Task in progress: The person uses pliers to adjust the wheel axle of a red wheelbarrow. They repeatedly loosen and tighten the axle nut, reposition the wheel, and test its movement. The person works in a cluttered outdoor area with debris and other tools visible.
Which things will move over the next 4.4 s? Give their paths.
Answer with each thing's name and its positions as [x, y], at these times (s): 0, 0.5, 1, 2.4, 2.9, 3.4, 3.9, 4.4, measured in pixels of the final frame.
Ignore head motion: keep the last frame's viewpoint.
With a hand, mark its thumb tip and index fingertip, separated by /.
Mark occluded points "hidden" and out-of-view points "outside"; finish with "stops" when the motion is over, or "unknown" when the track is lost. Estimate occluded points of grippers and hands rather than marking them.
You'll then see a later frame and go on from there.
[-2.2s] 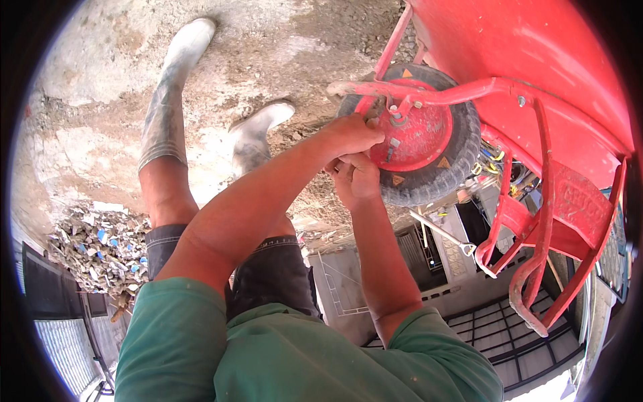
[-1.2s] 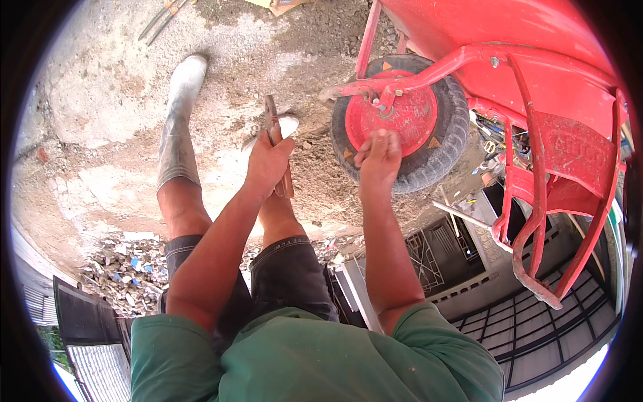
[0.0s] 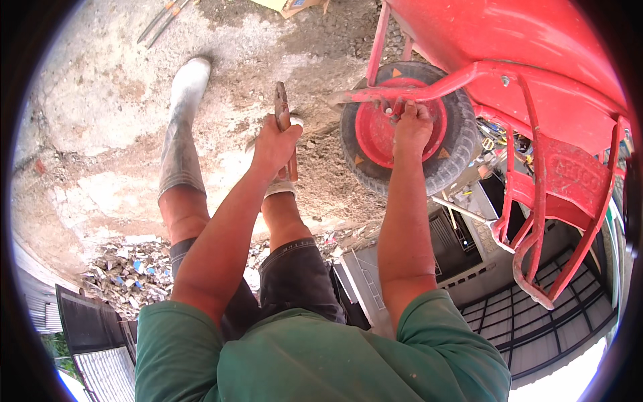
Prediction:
orange-handled pliers: [284, 123] [300, 120] [322, 135] [319, 94] [359, 48] [367, 72] [367, 49] [371, 52]
left hand: [295, 128]/[282, 130] [309, 136]/[297, 118] [323, 155]/[327, 144] [289, 108]/[290, 76] [343, 163]/[338, 133] unknown
right hand: [402, 103]/[405, 103] [384, 124]/[381, 108] [351, 136]/[335, 118] [301, 118]/[288, 71] [345, 60]/[340, 27] [350, 83]/[353, 55] [351, 61]/[356, 34] [351, 64]/[359, 45]

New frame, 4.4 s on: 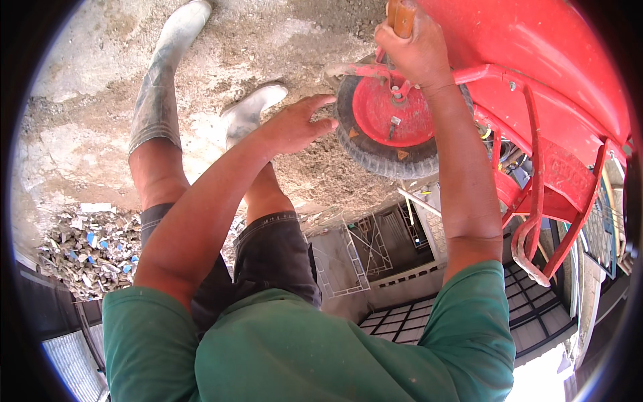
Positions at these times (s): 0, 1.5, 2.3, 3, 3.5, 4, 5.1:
orange-handled pliers: [400, 28] [368, 91] [227, 168] [258, 194] [259, 187] stops
left hand: [337, 122]/[331, 100] [330, 128]/[325, 90] [220, 178]/[228, 163] [251, 199]/[258, 190] [251, 192]/[261, 180] [252, 189]/[262, 176] [249, 189]/[259, 175]
right hand: [378, 33]/[388, 20] [360, 95]/[369, 81] [337, 188]/[331, 186] [408, 126]/[399, 121] [411, 93]/[398, 89] [407, 92]/[399, 89] [411, 99]/[406, 97]

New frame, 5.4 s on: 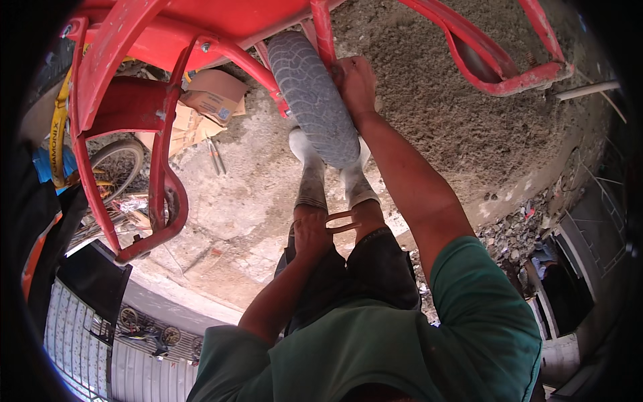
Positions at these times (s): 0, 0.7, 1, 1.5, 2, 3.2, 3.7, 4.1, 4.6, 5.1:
orange-handled pliers: [330, 223] [330, 223] [330, 223] [330, 222] [329, 222] [331, 228] [333, 228] [327, 220] [380, 194] [352, 155]
left hand: [326, 228]/[323, 218] [326, 229]/[324, 218] [326, 229]/[324, 218] [326, 229]/[324, 219] [324, 228]/[323, 216] [324, 232]/[323, 223] [325, 232]/[323, 223] [321, 226]/[318, 217] [365, 214]/[368, 192] [320, 5]/outside
right hand: [333, 70]/[338, 65] [337, 77]/[340, 67] [340, 79]/[340, 68] [343, 77]/[347, 66] [375, 134]/[382, 125] [318, 67]/[335, 58] [321, 66]/[337, 59] [366, 127]/[386, 111] [365, 196]/[364, 184] [338, 150]/[336, 158]

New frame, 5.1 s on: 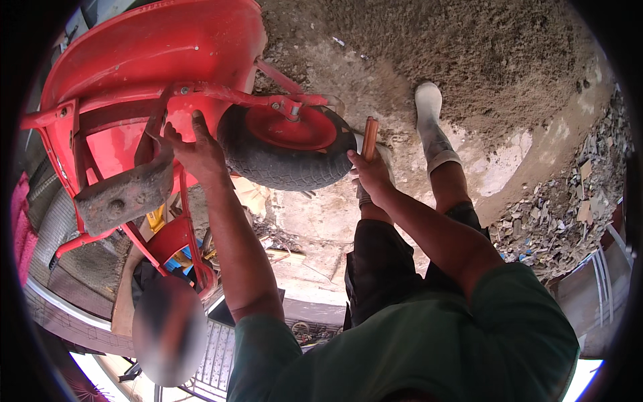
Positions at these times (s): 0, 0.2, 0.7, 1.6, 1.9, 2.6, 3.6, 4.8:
orange-handled pliers: [369, 146] [378, 129] [394, 86] [353, 88] [369, 82] [470, 166] [386, 90] [271, 141]
left hand: [194, 113]/[170, 124] [170, 93]/[165, 98] [174, 84]/[165, 107] [174, 88]/[164, 113] [175, 91]/[167, 109] [181, 92]/[172, 107] [183, 89]/[170, 106] [182, 93]/[166, 112]
right hand: [348, 154]/[359, 156] [367, 142]/[377, 140] [393, 101]/[395, 90] [356, 100]/[356, 89] [365, 93]/[361, 77] [488, 191]/[485, 182] [397, 130]/[408, 129] [306, 165]/[288, 146]

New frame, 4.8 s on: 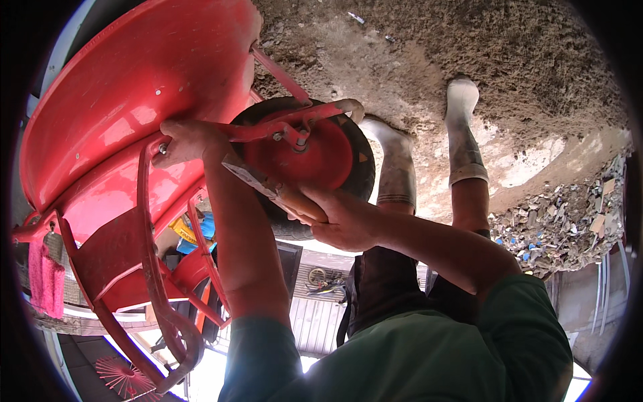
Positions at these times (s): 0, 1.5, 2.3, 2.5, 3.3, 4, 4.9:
orange-handled pliers: [278, 193] [368, 169] [354, 170] [356, 171] [345, 178] [373, 159] [373, 188]
left hand: [167, 123]/[156, 144] [169, 117]/[167, 132] [165, 111]/[153, 134] [193, 124]/[169, 129] [255, 162]/[228, 149] [251, 156]/[221, 143] [299, 280]/[279, 276]
right hand: [319, 221]/[297, 199] [390, 206]/[391, 190] [342, 213]/[360, 182] [337, 213]/[358, 179] [319, 213]/[351, 193] [373, 192]/[382, 179] [391, 217]/[391, 203]

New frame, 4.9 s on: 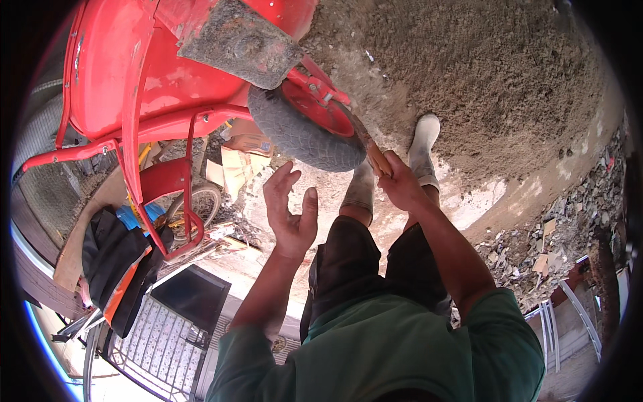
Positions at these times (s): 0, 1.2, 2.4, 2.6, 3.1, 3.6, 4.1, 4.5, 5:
orange-handled pliers: [371, 149] [369, 86] [359, 86] [357, 85] [363, 76] [343, 63] [343, 61] [346, 59] [402, 81]
left hand: [306, 192]/[293, 173] [166, 92]/[133, 61] [168, 90]/[133, 62] [166, 86]/[131, 60] [168, 95]/[136, 65] [166, 94]/[132, 65] [161, 92]/[129, 63] unknown
right hand: [381, 176]/[382, 166] [388, 104]/[377, 86] [378, 97]/[373, 95] [375, 93]/[370, 94] [375, 78]/[369, 80] [357, 53]/[342, 53] [358, 58]/[347, 53] [357, 52]/[346, 49] [401, 85]/[393, 81]

